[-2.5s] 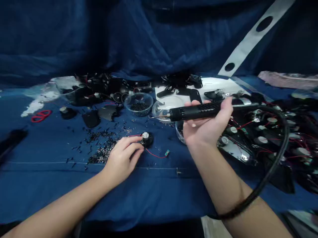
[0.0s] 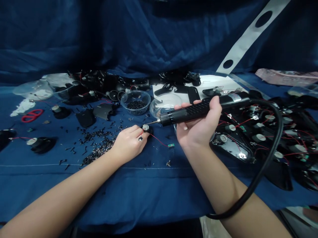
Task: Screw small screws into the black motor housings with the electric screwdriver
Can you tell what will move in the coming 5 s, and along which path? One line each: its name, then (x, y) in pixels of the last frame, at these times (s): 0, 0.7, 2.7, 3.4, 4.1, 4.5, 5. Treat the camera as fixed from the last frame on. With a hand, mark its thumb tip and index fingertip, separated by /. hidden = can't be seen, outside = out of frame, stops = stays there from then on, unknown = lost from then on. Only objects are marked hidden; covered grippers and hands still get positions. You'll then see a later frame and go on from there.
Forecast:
black corded electric screwdriver: (198, 110) (197, 111) hidden (166, 93) (185, 123) (185, 124) (191, 124)
round black motor housing with red wires: (146, 130) (145, 130) (143, 131) (143, 131) (144, 137) stops
flat black plastic cover: (103, 111) (103, 111) (103, 111) (103, 111) (99, 111) (101, 109) (124, 140)
left hand: (147, 135)/(146, 136) (149, 137)/(148, 137) (147, 134)/(146, 138) (146, 135)/(147, 136) (111, 122)/(112, 109) (89, 105)/(92, 105) (134, 124)/(134, 133)

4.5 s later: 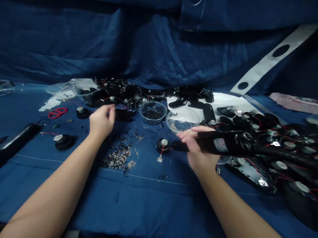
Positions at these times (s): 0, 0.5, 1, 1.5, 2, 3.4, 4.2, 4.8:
black corded electric screwdriver: (211, 142) (219, 143) (217, 141) (217, 141) (216, 141) (220, 129) (218, 130) (207, 137)
round black motor housing with red wires: (163, 145) (163, 145) (163, 145) (163, 145) (170, 152) (168, 153) stops
flat black plastic cover: (121, 114) (142, 147) (146, 148) (156, 153) (159, 154) (153, 156) stops
left hand: (113, 109)/(114, 110) (153, 133)/(151, 142) (154, 152)/(156, 138) (156, 159)/(163, 135) (163, 161)/(165, 153) (123, 139)/(126, 141) (123, 153)/(125, 158) (126, 150)/(126, 156)
right hand: (185, 137)/(194, 130) (193, 135)/(201, 130) (191, 135)/(198, 130) (190, 135)/(197, 130) (190, 135)/(196, 130) (226, 119)/(218, 115) (221, 120)/(212, 118) (204, 127)/(203, 123)

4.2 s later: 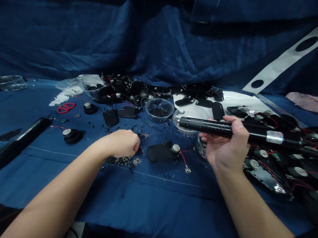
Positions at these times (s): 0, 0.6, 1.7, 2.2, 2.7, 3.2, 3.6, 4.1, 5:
black corded electric screwdriver: (231, 130) (219, 137) (230, 152) (230, 152) (229, 148) (229, 151) (229, 153) (229, 155) (250, 173)
left hand: (128, 150)/(131, 155) (131, 147)/(131, 153) (128, 150)/(134, 151) (130, 151)/(134, 155) (151, 142)/(148, 142) (157, 141)/(154, 140) (157, 141)/(156, 141) (157, 143)/(157, 143) (158, 153)/(160, 153)
right hand: (236, 119)/(225, 117) (216, 126)/(215, 121) (228, 142)/(221, 135) (228, 142)/(218, 136) (239, 140)/(218, 135) (239, 141)/(218, 137) (237, 143)/(217, 137) (236, 146)/(216, 139) (233, 168)/(220, 146)

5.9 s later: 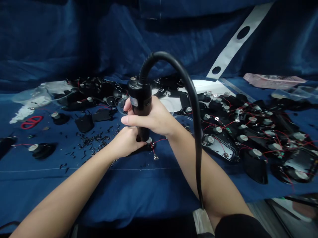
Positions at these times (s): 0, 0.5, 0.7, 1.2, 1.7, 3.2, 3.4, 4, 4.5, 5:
black corded electric screwdriver: (142, 107) (146, 108) (147, 108) (147, 108) (148, 109) (152, 104) (152, 105) (150, 105) (145, 103) (148, 104)
flat black plastic cover: (141, 147) hidden hidden hidden hidden hidden hidden (139, 142) (137, 140) (135, 140)
left hand: (146, 141)/(145, 137) (151, 152)/(148, 141) (152, 149)/(150, 140) (152, 151)/(149, 142) (151, 152)/(148, 143) (151, 148)/(144, 134) (152, 148)/(147, 131) (148, 150)/(145, 133) (147, 145)/(145, 137) (147, 146)/(146, 137)
right hand: (122, 123)/(127, 112) (127, 118)/(133, 110) (129, 115)/(134, 110) (127, 116)/(134, 110) (129, 115)/(135, 110) (133, 109)/(140, 105) (133, 110)/(139, 104) (132, 111)/(137, 105) (125, 112)/(128, 107) (130, 113)/(133, 110)

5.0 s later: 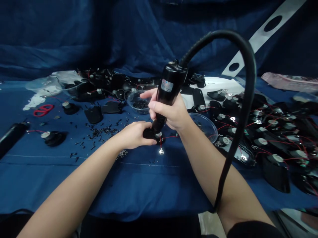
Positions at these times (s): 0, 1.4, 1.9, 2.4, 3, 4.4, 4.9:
black corded electric screwdriver: (166, 96) hidden (213, 123) (222, 122) (177, 161) (175, 151) (170, 152)
round black motor housing with red wires: (158, 136) (148, 131) (169, 134) stops
flat black plastic cover: (149, 134) hidden (145, 170) (145, 170) (145, 170) hidden hidden
round black motor housing with red wires: (70, 108) (70, 108) hidden hidden (148, 139) (146, 141) (146, 141)
left hand: (156, 142)/(155, 133) (157, 140)/(151, 124) (88, 100)/(87, 98) (74, 94)/(83, 97) (150, 145)/(154, 130) (116, 150)/(122, 155) (133, 138)/(144, 126)

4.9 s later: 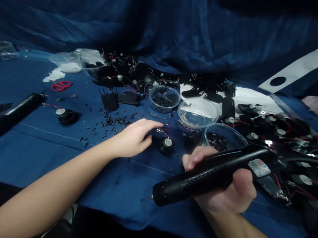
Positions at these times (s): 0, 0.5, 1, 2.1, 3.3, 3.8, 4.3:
black corded electric screwdriver: (211, 173) (208, 177) (210, 178) (263, 181) (264, 176) hidden hidden
round black motor housing with red wires: (166, 145) (167, 150) (167, 151) (167, 151) (170, 155) (170, 154) (168, 152)
left hand: (149, 136)/(164, 126) (158, 146)/(164, 144) (126, 153)/(130, 156) (150, 149)/(153, 144) (160, 154)/(161, 159) (163, 156)/(164, 163) (159, 154)/(161, 157)
right hand: (254, 171)/(196, 163) (250, 176)/(194, 165) (249, 177)/(194, 163) outside/(248, 159) (253, 173)/(225, 149) unknown

